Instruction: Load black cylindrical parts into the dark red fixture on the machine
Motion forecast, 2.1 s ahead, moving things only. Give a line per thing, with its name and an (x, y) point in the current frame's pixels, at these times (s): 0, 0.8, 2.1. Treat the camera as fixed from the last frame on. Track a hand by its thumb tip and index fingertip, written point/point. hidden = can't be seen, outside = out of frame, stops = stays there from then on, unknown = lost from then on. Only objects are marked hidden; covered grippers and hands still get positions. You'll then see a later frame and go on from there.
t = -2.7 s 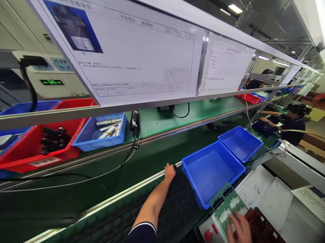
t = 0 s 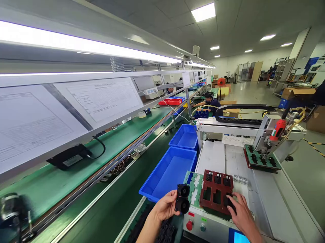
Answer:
pair of black cylindrical parts: (183, 198) (213, 195) (212, 197)
green slotted fixture lid: (193, 187) (193, 187) (186, 181)
left hand: (177, 194)/(181, 196) (205, 205)/(217, 189) (177, 182)/(175, 185)
right hand: (230, 206)/(227, 197) (220, 202)/(217, 191) (228, 209)/(225, 200)

